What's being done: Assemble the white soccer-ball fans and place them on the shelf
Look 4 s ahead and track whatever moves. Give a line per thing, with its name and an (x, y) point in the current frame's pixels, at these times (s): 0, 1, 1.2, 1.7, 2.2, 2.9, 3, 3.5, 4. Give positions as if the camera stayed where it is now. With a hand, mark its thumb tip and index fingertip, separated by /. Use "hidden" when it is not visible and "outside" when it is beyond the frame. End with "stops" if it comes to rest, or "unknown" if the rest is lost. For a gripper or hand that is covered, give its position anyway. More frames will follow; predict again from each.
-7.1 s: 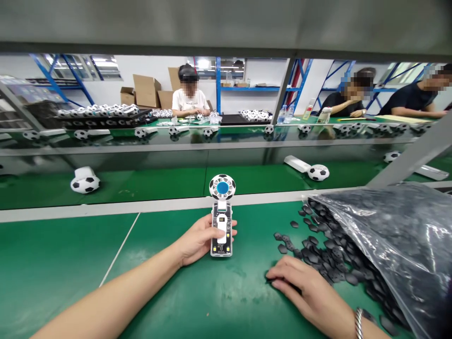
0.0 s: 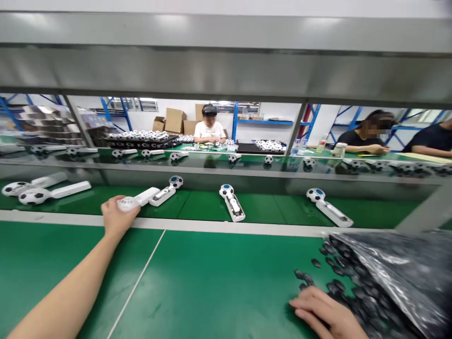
white soccer-ball fan: (136, 200) (272, 310) (271, 311) (277, 313) (280, 313) (266, 303) (263, 294) (269, 293) (268, 294)
small black plastic patch: hidden hidden (310, 298) (307, 331) (299, 333) (276, 324) (267, 312) (271, 313) (270, 313)
small black plastic patch: hidden hidden hidden hidden hidden hidden hidden (306, 304) (306, 315)
left hand: (138, 207)/(126, 197) (283, 336)/(272, 289) (276, 335)/(270, 279) (297, 332)/(286, 270) outside/(292, 284) (266, 309)/(283, 281) (259, 297)/(282, 276) (262, 295)/(289, 280) outside/(290, 281)

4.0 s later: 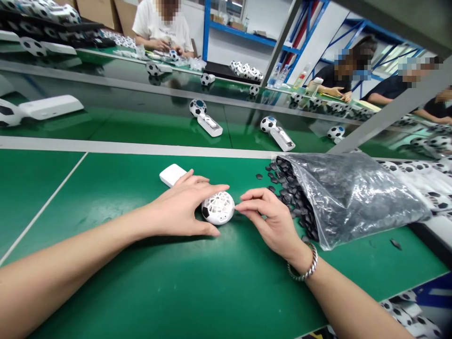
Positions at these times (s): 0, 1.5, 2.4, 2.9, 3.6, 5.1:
white soccer-ball fan: (206, 200) (213, 207) (216, 204) (218, 204) stops
small black plastic patch: (206, 212) (206, 222) hidden hidden hidden hidden
small black plastic patch: (235, 208) (226, 229) (213, 227) (206, 224) (206, 223) (209, 225)
small black plastic patch: hidden hidden (252, 204) (242, 206) (230, 224) (227, 225)
left hand: (217, 230)/(229, 188) (231, 239)/(235, 200) (226, 238)/(236, 204) (222, 237)/(237, 211) (220, 231)/(238, 209) (231, 237)/(236, 207)
right hand: (245, 210)/(235, 208) (239, 214)/(237, 188) (253, 205)/(250, 203) (248, 209)/(240, 206) (239, 226)/(227, 218) (244, 203)/(246, 194)

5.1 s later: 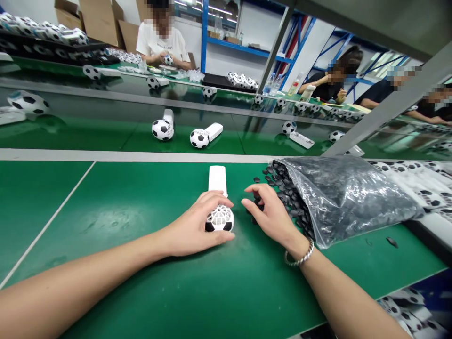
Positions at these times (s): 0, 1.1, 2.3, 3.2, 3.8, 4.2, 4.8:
white soccer-ball fan: (219, 203) (220, 194) (230, 209) (228, 205) (219, 191) (220, 192) (224, 206)
left hand: (231, 238)/(235, 209) (221, 212)/(220, 191) (223, 234)/(233, 207) (221, 220)/(226, 203) (210, 206)/(215, 189) (214, 212)/(215, 189) (212, 229)/(222, 185)
right hand: (243, 205)/(245, 197) (228, 233)/(223, 222) (232, 225)/(225, 225) (239, 205)/(242, 199) (259, 194)/(252, 193) (258, 193)/(252, 192) (254, 200)/(247, 191)

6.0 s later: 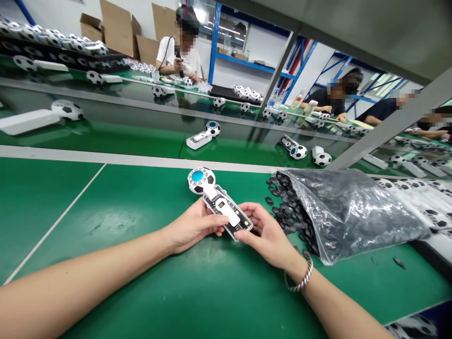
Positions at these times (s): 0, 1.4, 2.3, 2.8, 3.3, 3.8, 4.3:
white soccer-ball fan: (219, 201) (205, 203) (215, 204) stops
left hand: (230, 219)/(227, 207) (223, 213)/(217, 200) (223, 217)/(222, 202) stops
right hand: (235, 234)/(236, 210) (248, 225)/(246, 220) (250, 222)/(248, 220) stops

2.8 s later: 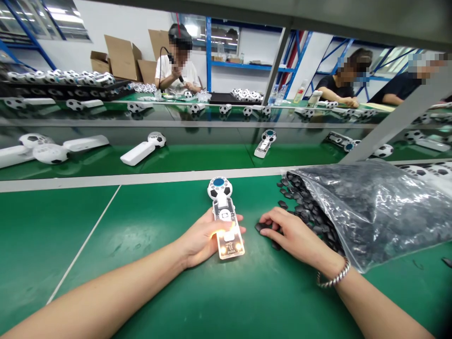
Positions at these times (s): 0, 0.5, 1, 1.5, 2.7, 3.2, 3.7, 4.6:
white soccer-ball fan: (225, 218) (225, 219) (226, 218) (225, 218) (224, 143) (247, 148) stops
white soccer-ball fan: (69, 150) (69, 150) (69, 150) (69, 150) (69, 150) (155, 140) (214, 208) (163, 227)
left hand: (235, 224)/(232, 211) (235, 224)/(232, 212) (235, 225)/(232, 212) (234, 225)/(232, 212) (216, 153)/(212, 146) (163, 159)/(160, 148) (208, 226)/(222, 196) (185, 219)/(187, 188)
right hand: (264, 230)/(262, 226) (264, 229)/(262, 226) (264, 230)/(261, 227) (265, 230)/(261, 226) (264, 229)/(261, 229) (263, 229)/(261, 227) (271, 217)/(262, 213) (220, 215)/(218, 221)

